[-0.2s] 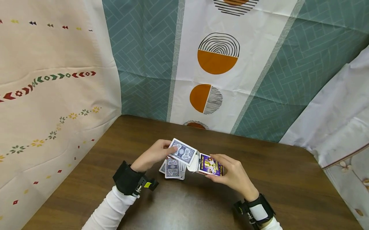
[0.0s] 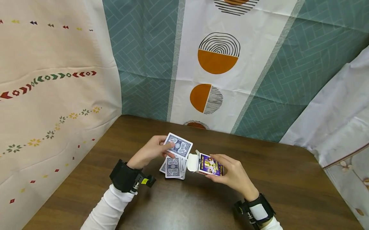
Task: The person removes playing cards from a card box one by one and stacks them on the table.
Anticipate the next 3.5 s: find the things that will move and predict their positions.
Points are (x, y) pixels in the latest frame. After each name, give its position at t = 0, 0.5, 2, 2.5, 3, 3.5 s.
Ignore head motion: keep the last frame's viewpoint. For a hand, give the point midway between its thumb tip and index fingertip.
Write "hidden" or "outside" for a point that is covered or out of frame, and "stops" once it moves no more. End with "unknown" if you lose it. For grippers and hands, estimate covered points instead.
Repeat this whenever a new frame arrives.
purple card box: (210, 165) (210, 165) (203, 170) (207, 166) (208, 165) (209, 169)
blue-backed playing card: (179, 146) (174, 148) (164, 163) stops
blue-backed playing card: hidden hidden (189, 164) (184, 159) (176, 150) (167, 160)
left hand: (172, 146) (167, 144) (187, 171) (179, 157) (169, 150) (166, 149)
right hand: (207, 167) (207, 168) (201, 171) (203, 168) stops

